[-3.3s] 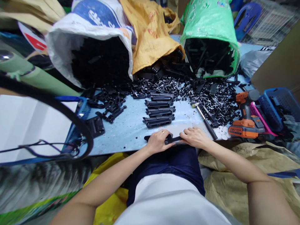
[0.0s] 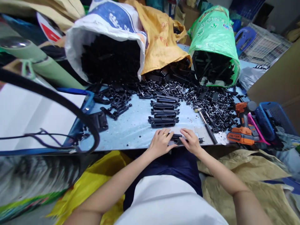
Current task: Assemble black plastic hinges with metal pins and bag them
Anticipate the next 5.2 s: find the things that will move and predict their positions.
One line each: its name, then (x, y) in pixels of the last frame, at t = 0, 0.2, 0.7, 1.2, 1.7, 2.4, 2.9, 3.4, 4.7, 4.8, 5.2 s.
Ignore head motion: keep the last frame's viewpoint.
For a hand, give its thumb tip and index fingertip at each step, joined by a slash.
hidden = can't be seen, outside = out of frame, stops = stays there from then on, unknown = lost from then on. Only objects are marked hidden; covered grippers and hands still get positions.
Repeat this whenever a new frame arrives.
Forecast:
black plastic hinge: (172, 136) (170, 138) (174, 142) (185, 177) (176, 138) (167, 135) hidden hidden hidden hidden hidden
flat black plastic strip: (187, 141) (190, 141) (183, 145) (199, 187) hidden hidden hidden hidden hidden hidden hidden
left hand: (175, 144)/(172, 136) (177, 143)/(177, 134) (176, 144)/(169, 144) (170, 177)/(179, 180) (180, 150)/(175, 133) (180, 109)/(173, 101) (177, 123)/(171, 112) (171, 140)/(167, 127) (171, 140)/(169, 129) stops
right hand: (180, 140)/(177, 131) (181, 143)/(178, 135) (185, 149)/(192, 143) (194, 170)/(180, 171) (192, 130)/(197, 120) (234, 114)/(237, 117) unknown

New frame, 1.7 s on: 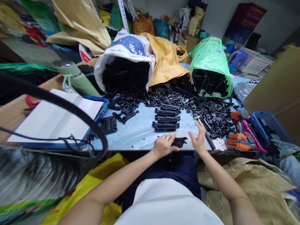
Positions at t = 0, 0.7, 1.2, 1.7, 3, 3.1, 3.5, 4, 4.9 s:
orange cordless drill: (239, 129) (239, 129) hidden hidden (238, 129) (238, 130) (237, 131) (238, 129) (239, 121)
black plastic hinge: (176, 142) (168, 139) hidden hidden hidden hidden hidden hidden hidden
left hand: (179, 151)/(176, 136) (180, 115)/(174, 108) (178, 127)/(172, 118) (171, 143)/(168, 131) (172, 143)/(171, 132) (172, 143)/(171, 132) (172, 143)/(172, 133) (171, 142)/(172, 132) (180, 118)/(173, 111)
right hand: (191, 132)/(195, 124) (230, 121)/(233, 124) unknown

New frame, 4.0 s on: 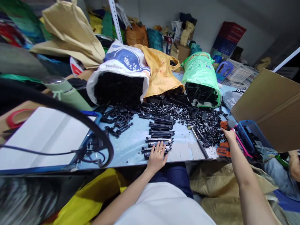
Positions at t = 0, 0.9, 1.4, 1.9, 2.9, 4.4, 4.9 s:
orange cordless drill: (226, 137) (225, 130) (171, 106) (160, 103) (161, 103) (152, 118) (148, 128)
left hand: (166, 153)/(167, 143) (174, 128)/(167, 120) (176, 129)/(168, 121) (176, 130)/(169, 121) (176, 131)/(169, 122) (177, 142)/(169, 130) (177, 142)/(168, 130)
right hand: (220, 128)/(224, 131) (215, 124)/(218, 123) (171, 113)/(172, 111) (162, 113)/(167, 110) (161, 114)/(166, 111) (160, 127)/(162, 124) (158, 136)/(158, 133)

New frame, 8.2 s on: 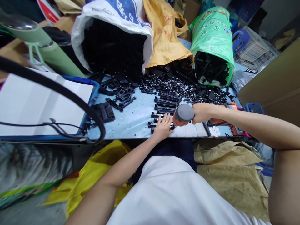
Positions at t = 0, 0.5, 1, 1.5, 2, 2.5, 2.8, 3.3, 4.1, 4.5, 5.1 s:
orange cordless drill: (196, 114) (204, 125) (235, 120) stops
batch of assembled black hinges: (165, 112) (165, 112) (165, 112) (165, 112) (165, 112) (165, 112) (167, 114) (166, 114) (154, 143) (98, 184) hidden
left hand: (173, 130)/(172, 118) (174, 131)/(172, 118) (174, 131)/(172, 120) (161, 127)/(158, 121) (155, 129)/(153, 128) (156, 128)/(154, 125) (162, 136)/(161, 139) (168, 140)/(168, 144) (148, 143)/(152, 137) (91, 177)/(102, 176) (119, 152)/(118, 158)
right hand: (193, 123)/(191, 120) (199, 132)/(195, 127) (228, 112)/(228, 114) (235, 112)/(242, 112) (187, 130)/(186, 129) (187, 130)/(185, 128) (177, 102)/(174, 99) (173, 102)/(170, 96) (157, 135)/(151, 126) (100, 192)/(104, 165) (144, 157)/(141, 151)

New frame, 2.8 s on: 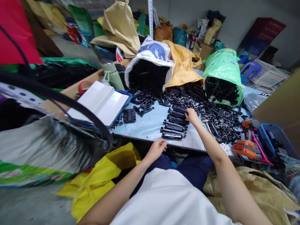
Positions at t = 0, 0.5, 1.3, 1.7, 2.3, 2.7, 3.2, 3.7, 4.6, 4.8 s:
batch of assembled black hinges: (176, 123) (176, 125) (164, 143) (109, 177) hidden hidden hidden hidden hidden hidden
long black slotted hinge bar: hidden hidden hidden hidden hidden hidden hidden hidden (188, 99) (189, 121)
left hand: (168, 141)/(167, 144) (173, 147)/(173, 152) (156, 144)/(160, 141) (102, 169)/(110, 172) (129, 154)/(127, 159) (148, 93)/(140, 90) (143, 89)/(136, 90) (162, 97)/(161, 96) (170, 134)/(170, 132) (175, 132)/(174, 129)
right hand: (186, 115)/(184, 112) (183, 115)/(181, 110) (165, 139)/(161, 132) (105, 186)/(115, 161) (149, 159)/(148, 153) (177, 144)/(174, 144) (189, 138)/(188, 137) (191, 136)/(189, 137) (187, 104)/(188, 105) (193, 128)/(193, 123)

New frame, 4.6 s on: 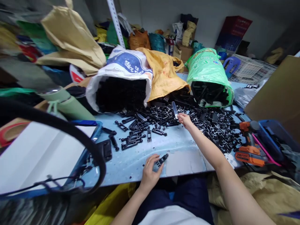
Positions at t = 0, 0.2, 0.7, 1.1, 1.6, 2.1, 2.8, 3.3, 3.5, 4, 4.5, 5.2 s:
short black forked hinge link: (162, 160) (162, 160) (165, 153) (161, 154) stops
long black slotted hinge bar: (175, 110) (181, 137) (180, 150) (180, 147) stops
open white notebook: (42, 156) (42, 156) (42, 156) (42, 156) (27, 151) (9, 142) (4, 147) outside outside outside stops
dark smartphone: hidden hidden hidden hidden (75, 141) (71, 140) (69, 142) (42, 133) (35, 140) (30, 138) stops
left hand: (160, 164)/(160, 160) (165, 161)/(164, 156) (166, 154)/(169, 149) (145, 146)/(142, 139) (64, 156)/(68, 149) (71, 156)/(58, 142) (68, 153)/(66, 147) (40, 152)/(40, 142) (20, 150)/(18, 142) (13, 150)/(10, 144) (24, 162)/(29, 139) (27, 154)/(23, 139)
right hand: (175, 116)/(176, 116) (187, 145)/(186, 138) (178, 154)/(176, 146) (179, 151)/(178, 142) (181, 151)/(181, 142) stops

